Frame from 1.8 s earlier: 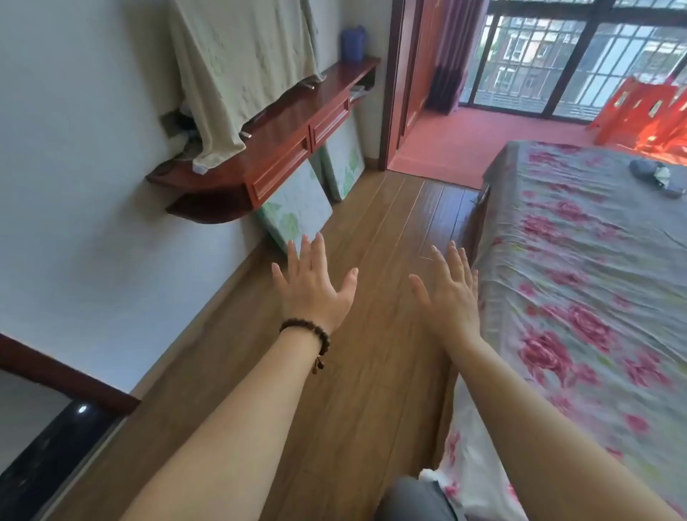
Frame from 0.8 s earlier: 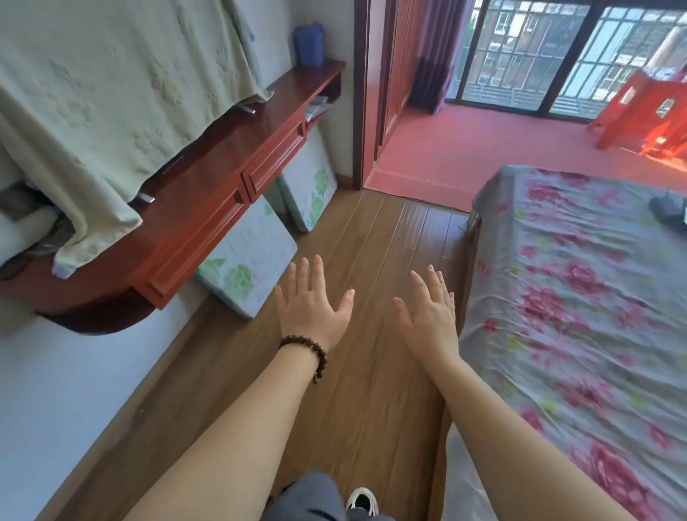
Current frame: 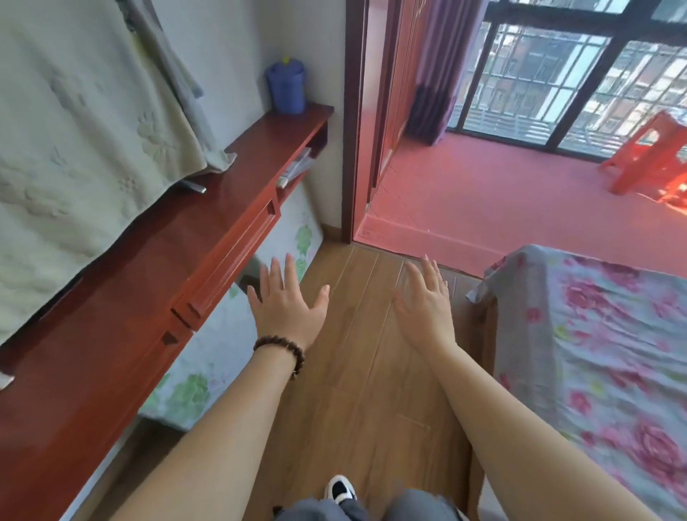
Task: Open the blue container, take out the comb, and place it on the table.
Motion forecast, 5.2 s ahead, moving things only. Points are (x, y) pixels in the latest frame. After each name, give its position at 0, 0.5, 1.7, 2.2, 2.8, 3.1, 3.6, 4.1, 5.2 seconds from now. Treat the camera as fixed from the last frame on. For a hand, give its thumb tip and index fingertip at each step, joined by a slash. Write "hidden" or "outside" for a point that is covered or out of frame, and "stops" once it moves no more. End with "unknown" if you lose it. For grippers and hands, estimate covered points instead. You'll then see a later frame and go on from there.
blue lid with yellow knob: (287, 67) (287, 67) (287, 67) (290, 68) (274, 120) (281, 133) stops
cream comb: hidden hidden hidden hidden (294, 70) (294, 70) (296, 67) (294, 74) (258, 150)
left hand: (323, 284)/(285, 253) (331, 168)/(301, 150) (290, 57)/(273, 58) (287, 62)/(283, 63) (271, 108)/(267, 110) (280, 119)/(273, 121) (294, 69)/(292, 72) (290, 75)/(290, 78) (254, 145)/(247, 151)
right hand: (396, 288)/(408, 259) (379, 172)/(386, 154) (305, 71)/(308, 59) (295, 76)/(298, 61) (296, 77)/(299, 64) stops

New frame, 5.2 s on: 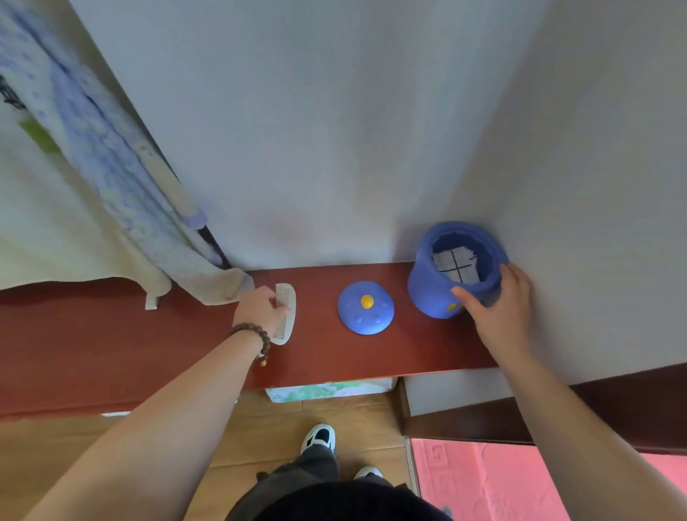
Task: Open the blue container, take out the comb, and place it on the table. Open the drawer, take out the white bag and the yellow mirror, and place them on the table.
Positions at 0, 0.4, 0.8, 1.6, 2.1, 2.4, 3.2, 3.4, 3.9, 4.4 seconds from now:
blue lid with yellow knob: (366, 307) (366, 307) (371, 309) (472, 257) (475, 256) (466, 251) hidden hidden hidden hidden
red wooden drawer: hidden hidden hidden hidden hidden hidden (230, 363) (230, 363) (230, 363) (212, 375)
left hand: (286, 303)/(276, 300) (330, 305)/(320, 283) (362, 307)/(366, 297) (466, 250)/(466, 242) (468, 253)/(469, 230) (400, 270)/(385, 236) (57, 413)/(39, 383) outside outside outside
right hand: (454, 291)/(496, 264) (454, 289)/(499, 262) (454, 289)/(500, 264) (454, 289)/(498, 264) (454, 287)/(500, 261) (434, 279)/(463, 247) (142, 387)/(160, 353) (56, 420)/(82, 385) (12, 473)/(44, 436) (161, 411)/(194, 400)

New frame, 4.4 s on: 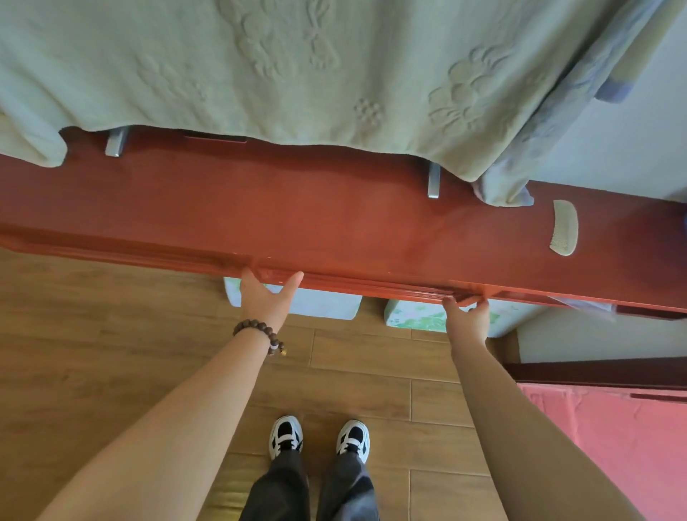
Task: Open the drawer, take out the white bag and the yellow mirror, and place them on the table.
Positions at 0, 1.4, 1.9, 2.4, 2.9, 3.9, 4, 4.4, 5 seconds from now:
red wooden drawer: (360, 287) (356, 360) (353, 414) (357, 428) stops
white pouch: hidden (337, 338) (337, 338) (337, 338) (332, 317) (302, 326) (296, 306) (318, 220) (333, 206)
yellow hand mirror: hidden (401, 325) (401, 325) (401, 325) (389, 307) (387, 318) (390, 315) (415, 214) (396, 201)
left hand: (299, 271)/(251, 264) (272, 369)/(218, 362) (257, 425)/(202, 413) (340, 349)/(305, 310) (339, 350)/(299, 322) (307, 345)/(287, 331) (303, 326)/(283, 310) (322, 245)/(302, 233) (344, 233)/(313, 204)
right hand: (445, 297)/(461, 295) (464, 396)/(490, 387) (462, 445)/(486, 428) (412, 346)/(434, 329) (381, 349)/(404, 341) (401, 344)/(401, 343) (405, 348)/(408, 346) (425, 255)/(429, 255) (408, 234)/(416, 236)

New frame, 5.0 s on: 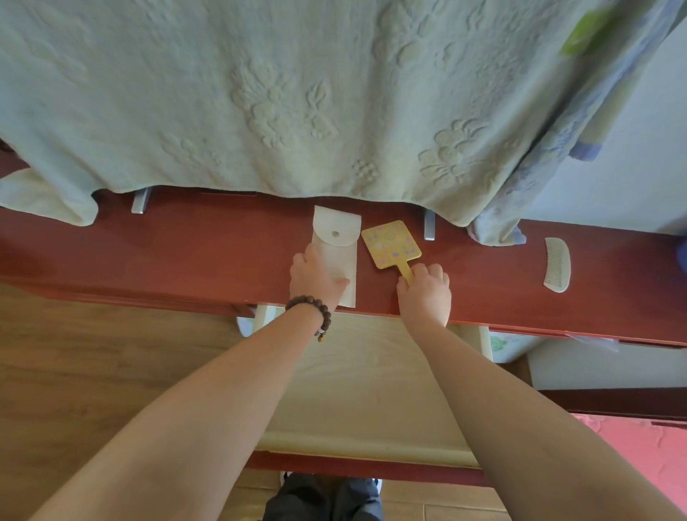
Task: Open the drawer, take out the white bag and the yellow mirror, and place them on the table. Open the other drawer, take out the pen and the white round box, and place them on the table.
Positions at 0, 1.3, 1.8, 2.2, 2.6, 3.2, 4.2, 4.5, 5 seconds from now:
red wooden drawer: (363, 469) (365, 431) (369, 367) (369, 355) (361, 326) stops
left hand: (346, 278)/(317, 252) (335, 436)/(321, 396) (340, 365)/(296, 327) (335, 353)/(255, 347) (319, 329)/(259, 313) (281, 347)/(253, 330) outside (1, 305)/outside (32, 272)/(2, 277)
right hand: (406, 277)/(414, 278) (386, 436)/(396, 412) (389, 398)/(431, 369) (390, 360)/(456, 370) (404, 344)/(457, 332) (398, 360)/(421, 325) (120, 384)/(155, 347) (151, 325)/(213, 304) (179, 298)/(244, 300)

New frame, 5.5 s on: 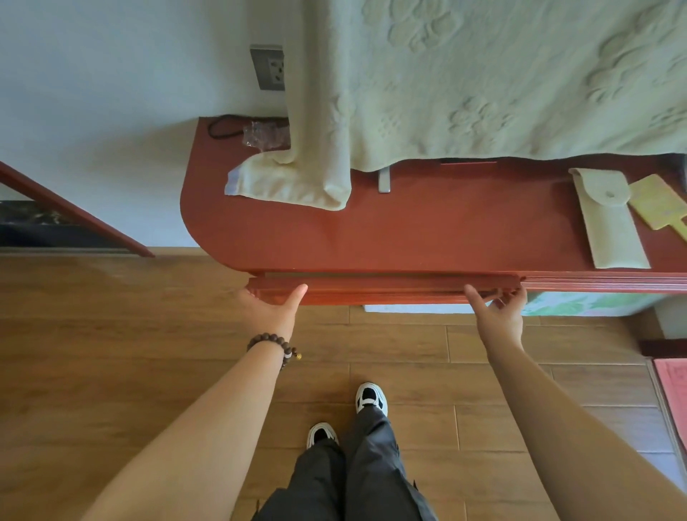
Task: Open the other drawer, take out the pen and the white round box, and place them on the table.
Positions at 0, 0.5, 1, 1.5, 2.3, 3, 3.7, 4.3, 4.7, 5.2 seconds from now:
red wooden drawer: (384, 290) (384, 341) (385, 403) (392, 408) stops
thin silver pen: hidden (267, 360) (267, 360) (267, 360) (304, 310) (358, 253) (400, 199) (398, 211) stops
dark brown pen: hidden (332, 351) (332, 351) (332, 351) (341, 333) (402, 269) (430, 202) (429, 213) stops
white round box: hidden (426, 345) (426, 345) (426, 345) (426, 345) (426, 345) (426, 345) (426, 345) (415, 339) (488, 222)
left hand: (305, 283)/(251, 286) (301, 341)/(251, 342) (296, 409)/(237, 403) (306, 376)/(287, 348) (311, 340)/(301, 323) (359, 280)/(355, 269) (402, 211)/(391, 208) (393, 243)/(361, 212) (400, 256)/(363, 212) (401, 255)/(365, 209)
right hand: (467, 286)/(514, 284) (492, 333)/(522, 340) (501, 401)/(535, 406) (434, 366)/(460, 346) (337, 331)/(352, 324) (398, 275)/(402, 277) (428, 208)/(437, 207) (432, 301)/(439, 299) (417, 353)/(413, 315) (472, 233)/(501, 191)

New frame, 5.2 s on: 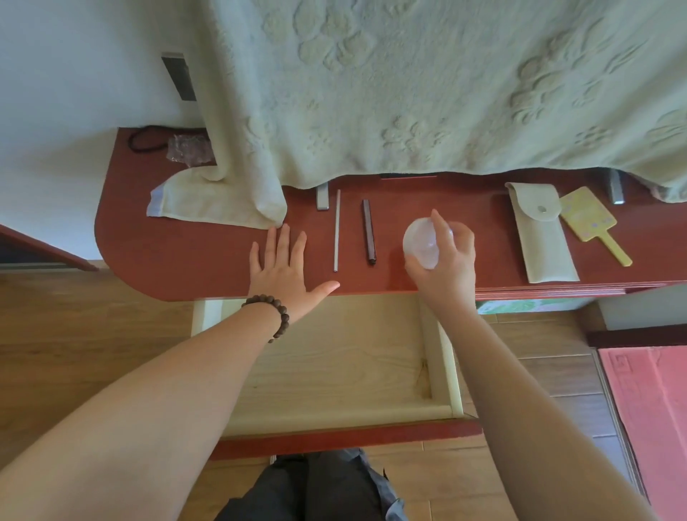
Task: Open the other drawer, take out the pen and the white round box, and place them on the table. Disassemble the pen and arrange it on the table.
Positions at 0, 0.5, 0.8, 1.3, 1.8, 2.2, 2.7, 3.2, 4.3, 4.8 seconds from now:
red wooden drawer: (338, 439) (338, 439) (338, 439) (325, 438) (325, 419) (324, 363) (326, 306) (328, 302) hidden hidden
thin silver pen: (337, 230) (337, 230) (337, 230) (337, 230) (337, 230) (337, 230) (337, 230) (337, 230) (337, 218) (361, 227)
white round box: (423, 243) (413, 218) (419, 218) stops
left hand: (338, 278)/(302, 229) (339, 279)/(302, 228) (314, 279)/(291, 236) (245, 478)/(145, 443) (237, 440)/(162, 434) (241, 374)/(177, 374) (243, 312)/(169, 316) (238, 305)/(186, 307) (330, 231)/(322, 229) (356, 239)/(357, 235)
right hand: (408, 254)/(435, 211) (402, 229)/(416, 199) (411, 272)/(426, 234) (398, 455)/(483, 432) (403, 428)/(483, 418) (397, 365)/(471, 352) (394, 304)/(458, 301) (395, 291)/(455, 288) (368, 276)/(368, 272) (383, 198)/(389, 182)

